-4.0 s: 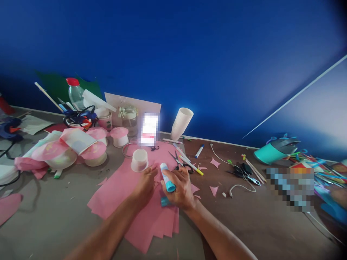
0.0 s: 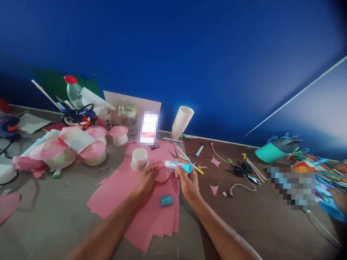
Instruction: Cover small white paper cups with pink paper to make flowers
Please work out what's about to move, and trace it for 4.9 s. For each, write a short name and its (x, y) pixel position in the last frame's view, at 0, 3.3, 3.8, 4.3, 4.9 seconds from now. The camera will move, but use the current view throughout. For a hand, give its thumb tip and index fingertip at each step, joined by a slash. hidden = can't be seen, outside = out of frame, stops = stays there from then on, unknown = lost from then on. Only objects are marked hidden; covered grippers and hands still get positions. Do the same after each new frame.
blue and white glue stick: (178, 166) (181, 164) (180, 162) (184, 160) (176, 164)
pink paper circle: (161, 172) (160, 171) (154, 174) (164, 182) (167, 176)
left hand: (162, 166)/(163, 167) (162, 164)/(163, 162) (162, 164)/(163, 166) (169, 182)/(167, 163) (165, 171)/(166, 163)
right hand: (177, 164)/(174, 162) (177, 166)/(177, 159) (176, 166)/(177, 157) (179, 162)/(181, 154) (173, 169)/(172, 158)

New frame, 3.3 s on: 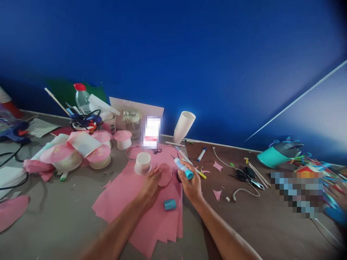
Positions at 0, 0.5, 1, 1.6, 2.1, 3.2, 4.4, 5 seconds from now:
blue and white glue stick: (184, 168) (183, 166) (187, 165) (179, 168) (185, 162) (184, 162) (197, 161) (189, 170)
pink paper circle: (164, 175) (159, 178) (168, 185) (171, 180) (177, 172) (177, 173) (177, 173) hidden
small white paper cup: (143, 163) (143, 163) (143, 163) (143, 163) (142, 163) (146, 164) (143, 161) (156, 169)
left hand: (165, 168)/(166, 166) (166, 168)/(166, 170) (173, 186)/(170, 167) (169, 175)/(169, 167) (157, 167)/(149, 157) (157, 166)/(141, 150) (155, 162)/(141, 150) (160, 169)/(158, 161)
right hand: (180, 170)/(180, 163) (179, 170)/(180, 161) (182, 167)/(184, 158) (176, 173)/(176, 162) (181, 166)/(181, 157) (181, 167)/(182, 155) (197, 160)/(193, 154) (193, 172)/(183, 165)

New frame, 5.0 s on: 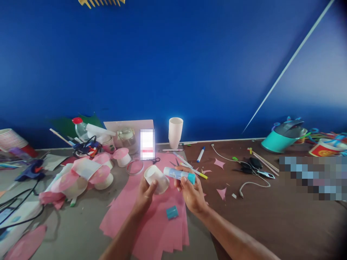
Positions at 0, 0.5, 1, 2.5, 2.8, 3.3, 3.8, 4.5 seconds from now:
small white paper cup: (157, 179) (162, 187) (163, 185) (161, 178) (162, 178) (162, 180) (162, 180) (163, 185)
left hand: (156, 178)/(155, 171) (156, 182)/(165, 176) (168, 189)/(167, 176) (165, 183)/(158, 172) (161, 181)/(167, 172) (166, 186)/(168, 179) (166, 185)/(166, 174) (162, 188)/(170, 178)
right hand: (182, 176)/(175, 171) (178, 177)/(172, 173) (176, 177)/(172, 174) (183, 174)/(176, 170) (183, 171)/(175, 171) (177, 178)/(172, 174) (176, 177)/(173, 172) (181, 166)/(178, 167)

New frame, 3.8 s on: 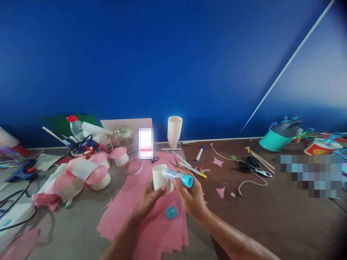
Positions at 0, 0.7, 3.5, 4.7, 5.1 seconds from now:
blue and white glue stick: (179, 177) (183, 171) (179, 163) (155, 182) (155, 181)
small white paper cup: (162, 179) (162, 185) (147, 172) stops
left hand: (166, 185)/(165, 174) (161, 189)/(169, 177) (153, 176)/(145, 169) (159, 184)/(159, 181) (157, 184)/(158, 183)
right hand: (176, 177)/(173, 172) (181, 166)/(178, 167) (177, 171)/(180, 161) (169, 179)/(162, 176) (165, 183)/(164, 180)

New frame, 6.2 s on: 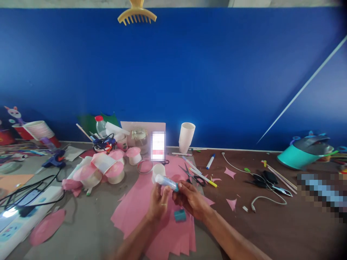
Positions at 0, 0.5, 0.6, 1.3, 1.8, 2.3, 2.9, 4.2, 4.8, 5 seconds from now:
blue and white glue stick: (167, 183) (168, 183) (168, 183) (168, 183) (169, 184) (169, 184) (170, 184) (194, 168) stops
pink paper circle: (180, 183) (180, 183) (180, 183) (180, 183) (180, 183) (180, 183) (180, 183) (180, 183) (184, 177) (180, 178)
small white paper cup: (158, 172) (158, 172) (158, 172) (158, 172) (158, 172) (158, 172) (158, 172) (160, 174) (177, 186) (176, 188)
right hand: (178, 183)/(176, 188) (177, 186)/(176, 188) (177, 190)/(177, 185) (178, 185)/(176, 190) (178, 188)/(178, 186) (178, 190)/(178, 185) (180, 188)/(178, 184) (189, 177)/(188, 183) (194, 176)/(191, 178) (185, 184)/(182, 186)

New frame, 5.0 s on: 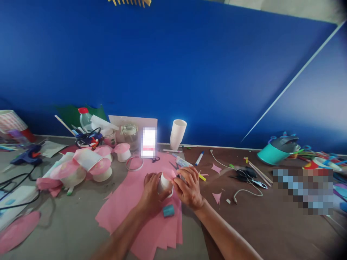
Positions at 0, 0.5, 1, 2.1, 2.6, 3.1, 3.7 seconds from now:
pink paper circle: (170, 174) (169, 178) (167, 181) (167, 181) (146, 166) stops
small white paper cup: (165, 185) (166, 188) (165, 191) (164, 191) (155, 172) stops
left hand: (168, 188)/(164, 176) (169, 189)/(165, 182) (168, 191)/(168, 186) (167, 190)/(169, 185) (154, 174)/(147, 169) unknown
right hand: (175, 181)/(172, 182) (179, 186)/(175, 174) (166, 199)/(161, 177) (163, 197)/(160, 181) (175, 187)/(174, 172) (172, 188)/(170, 173) (172, 186)/(170, 173)

